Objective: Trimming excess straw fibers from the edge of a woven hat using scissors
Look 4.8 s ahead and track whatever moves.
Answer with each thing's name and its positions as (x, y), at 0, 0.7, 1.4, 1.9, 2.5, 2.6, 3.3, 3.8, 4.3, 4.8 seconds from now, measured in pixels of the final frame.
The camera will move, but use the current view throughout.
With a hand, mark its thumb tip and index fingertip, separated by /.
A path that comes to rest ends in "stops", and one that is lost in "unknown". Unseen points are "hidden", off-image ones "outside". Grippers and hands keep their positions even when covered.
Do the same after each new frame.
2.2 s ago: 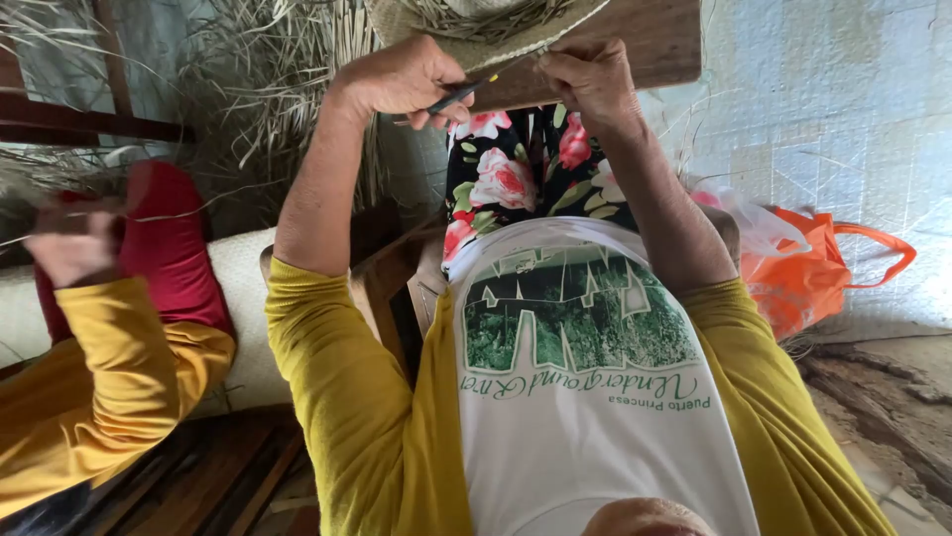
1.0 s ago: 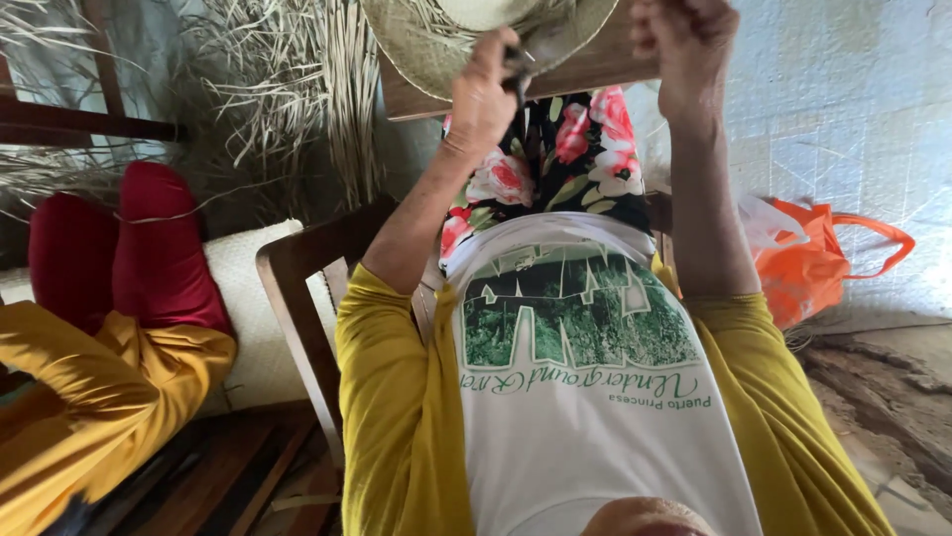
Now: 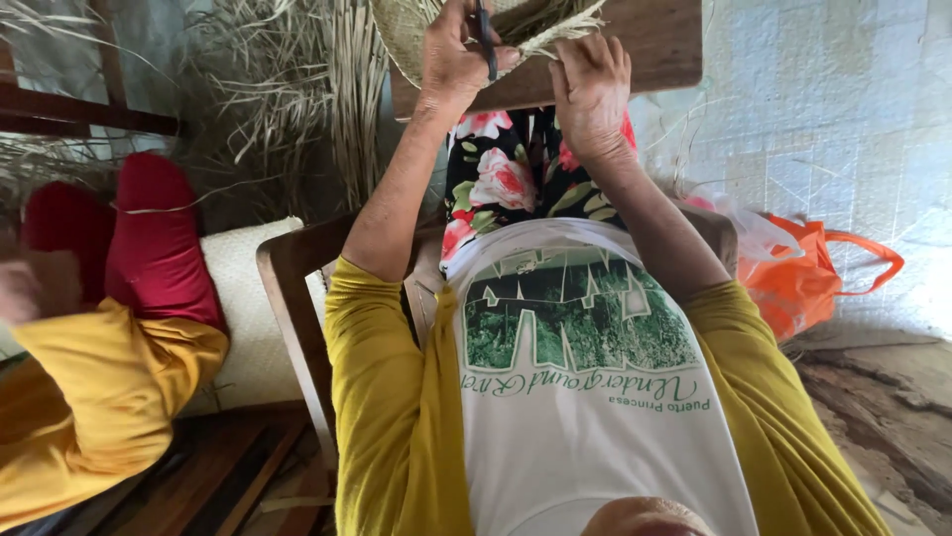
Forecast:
woven straw hat: (503, 15) (506, 22) (510, 26) (503, 18) (483, 23) stops
black-handled scissors: (483, 24) (498, 34) (497, 32) (487, 24) (472, 104) (475, 103) (469, 95) (470, 93) stops
left hand: (518, 54)/(495, 22) (513, 62)/(496, 26) (521, 66)/(495, 14) (508, 56)/outside (457, 147)/(455, 143) (459, 148)/(459, 141) (455, 135)/(449, 137) (453, 132)/(446, 135) (457, 130)/(454, 132) (461, 132)/(441, 136)
right hand: (556, 60)/(559, 44) (528, 53)/(527, 72) (534, 60)/(528, 68) (544, 54)/(537, 65) (543, 51)/(536, 68) (544, 49)/(537, 67) (534, 57)/(546, 85) (535, 57)/(563, 84) (538, 57)/(571, 85) (541, 64)/(562, 90)

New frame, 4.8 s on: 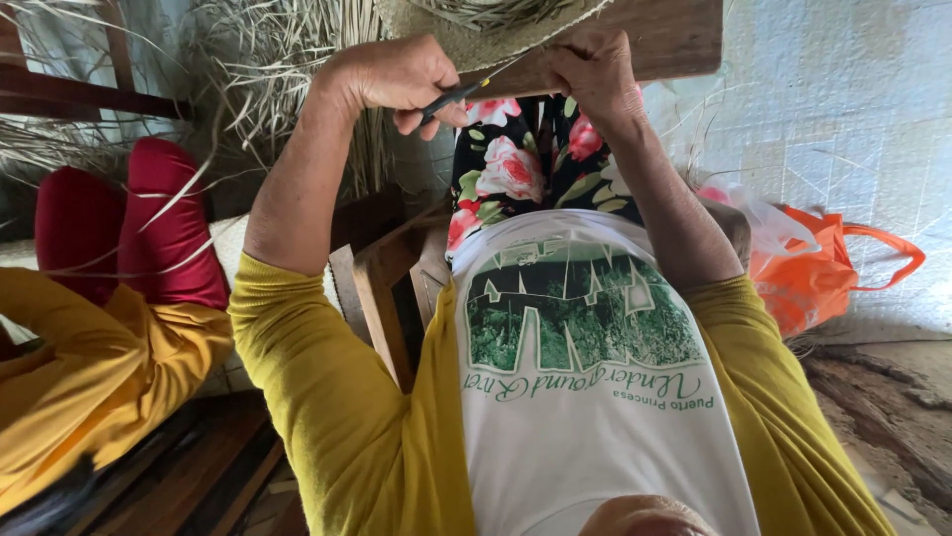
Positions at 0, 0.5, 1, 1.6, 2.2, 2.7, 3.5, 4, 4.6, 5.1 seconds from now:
woven straw hat: (491, 15) (490, 12) (488, 9) (489, 7) (489, 9) (491, 10) (499, 10) (511, 5) (509, 7) (501, 9)
black-handled scissors: (480, 82) (482, 76) (485, 73) (490, 68) (496, 65) (500, 69) (547, 61) (492, 7) (491, 10) (503, 21)
left hand: (464, 123)/(444, 127) (460, 116)/(460, 115) (467, 113)/(459, 115) (468, 105)/(468, 106) (469, 99)/(464, 105) (469, 93)/(466, 112) (556, 80)/(535, 28) (529, 33)/(501, 0) (524, 27)/(501, 19) (517, 57)/(494, 8)
right hand: (548, 52)/(570, 80) (552, 44)/(556, 66) (547, 41)/(552, 68) (544, 47)/(552, 67) (547, 50)/(550, 65) (551, 59)/(567, 82) outside (569, 49)/(569, 42) (561, 68)/(587, 82) (541, 30)/(538, 57)

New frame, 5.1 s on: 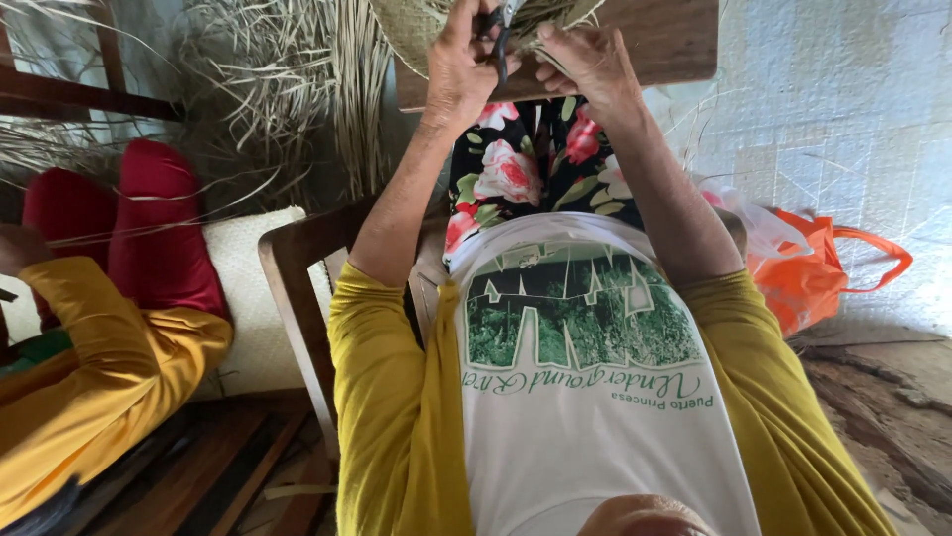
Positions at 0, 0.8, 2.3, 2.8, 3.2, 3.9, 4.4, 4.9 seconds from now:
black-handled scissors: (504, 24) (507, 21) (481, 73) (484, 89) (486, 90) (487, 80) stops
left hand: (518, 60)/(495, 10) (526, 62)/(500, 19) (467, 109)/(459, 115) (461, 131)/(466, 127) (461, 132)/(470, 127) (465, 122)/(464, 119) (469, 115)/(473, 117) (466, 115)/(473, 118)
right hand: (543, 33)/(539, 60) (551, 56)/(547, 57) (560, 48)/(556, 70) (555, 47)/(558, 73) (557, 46)/(558, 65) (557, 43)/(556, 62) (551, 47)/(568, 77) (558, 48)/(575, 76)

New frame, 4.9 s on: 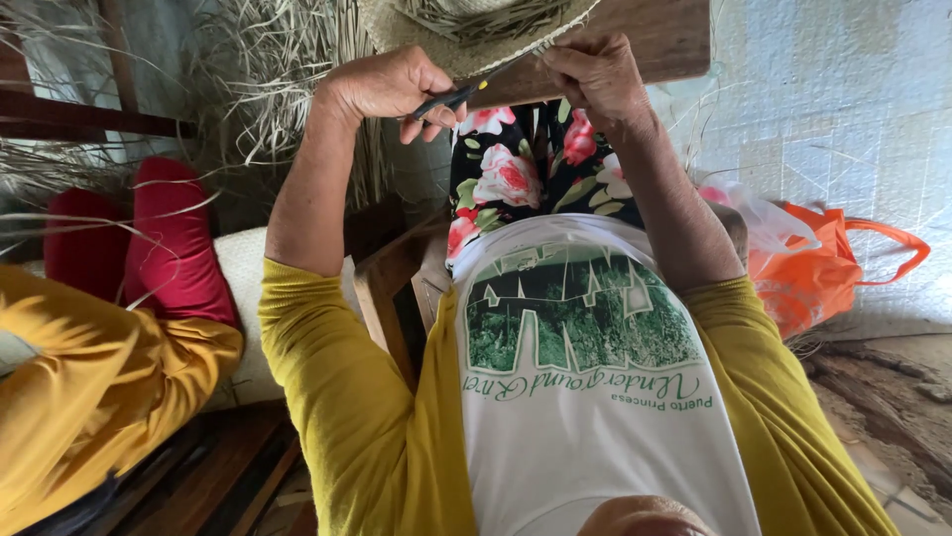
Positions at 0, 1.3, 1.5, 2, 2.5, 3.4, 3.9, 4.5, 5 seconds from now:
woven straw hat: (476, 18) (480, 16) (481, 16) (480, 13) (478, 12) (479, 15) (492, 24) stops
black-handled scissors: (478, 86) (490, 85) (488, 85) (483, 84) (482, 90) (493, 83) (479, 131) (563, 94) (478, 30)
left hand: (455, 123)/(463, 125) (473, 124)/(472, 123) (471, 125)/(469, 126) (460, 124)/(460, 123) (462, 130)/(454, 131) (476, 122)/(468, 123) (452, 173)/(441, 174) (522, 96)/(539, 63) (505, 64)/(473, 23)
right hand: (543, 53)/(561, 79) (546, 56)/(544, 65) (543, 57)/(547, 70) (547, 52)/(545, 66) (544, 60)/(543, 65) (539, 64)/(536, 69) (564, 54)/(597, 80) outside (559, 59)/(553, 49)

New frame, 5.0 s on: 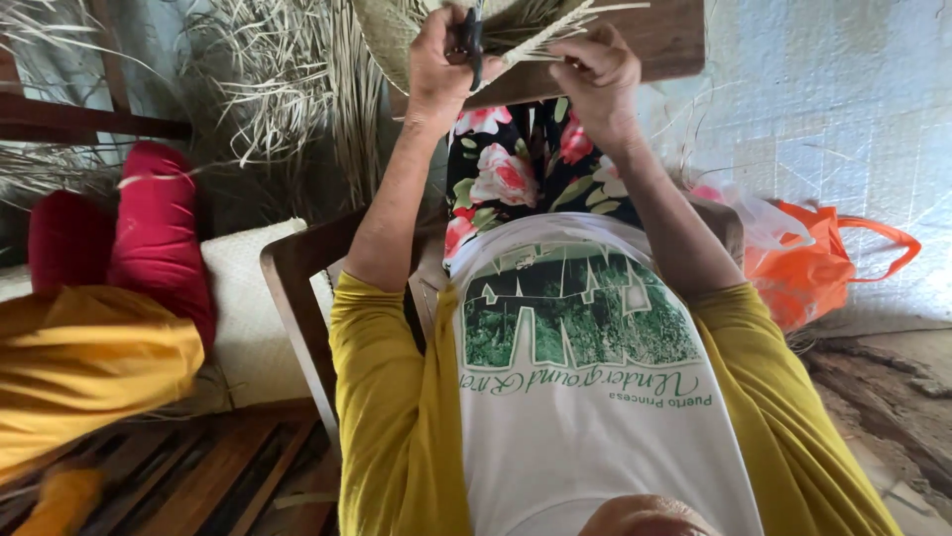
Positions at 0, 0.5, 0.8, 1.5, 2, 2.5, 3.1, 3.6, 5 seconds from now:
woven straw hat: (488, 18) (482, 20) (483, 22) (473, 24) (465, 25) (466, 24) (469, 23) (471, 23) (485, 27)
black-handled scissors: (474, 30) (469, 26) (499, 41) (482, 38) (466, 106) (467, 96) (472, 89) (478, 90) (533, 95)
left hand: (501, 64)/(470, 24) (495, 60)/(467, 22) (502, 63)/(490, 27) (493, 95)/(468, 69) (450, 148)/(436, 150) (449, 142)/(437, 138) (453, 131)/(446, 126) (452, 115)/(444, 130) (516, 96)/(510, 64)
right hand: (555, 59)/(549, 49) (536, 79)/(548, 100) (523, 46)/(522, 72) (542, 58)/(537, 70) (537, 55)/(535, 76) (537, 54)/(540, 77) (537, 54)/(554, 90) (541, 57)/(548, 77) unknown

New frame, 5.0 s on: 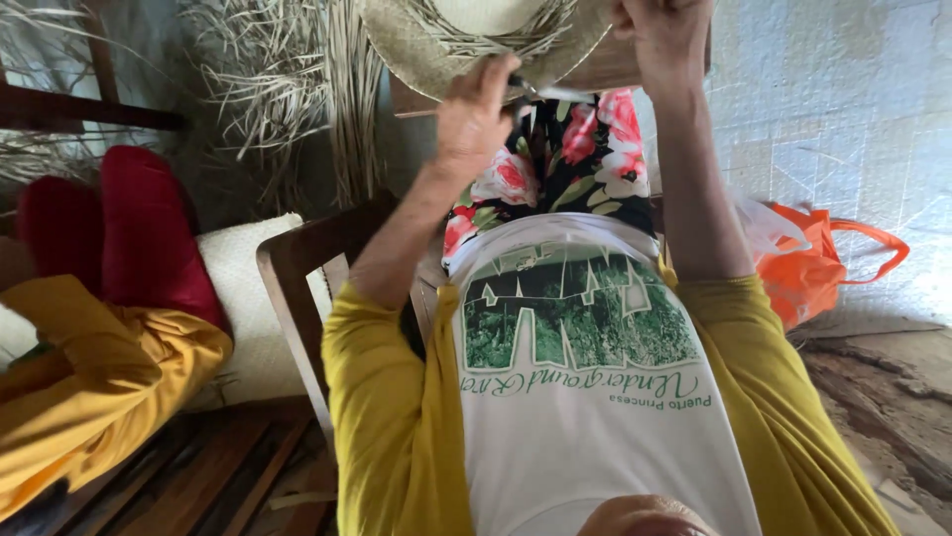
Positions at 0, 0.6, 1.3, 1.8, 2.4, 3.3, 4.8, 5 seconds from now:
woven straw hat: (488, 22) (489, 16) (486, 18) (478, 13) (468, 15) (461, 13) (474, 8) (483, 6)
black-handled scissors: (535, 92) (472, 25) (475, 21) (508, 34) (469, 30) (470, 84) (402, 63) (379, 76)
left hand: (518, 93)/(513, 60) (504, 54)/(478, 20) (503, 57)/(479, 16) (500, 66)/(498, 31) (473, 85)/(452, 71) (449, 126)/(452, 121) (420, 85)/(387, 66) (423, 96)/(382, 78)

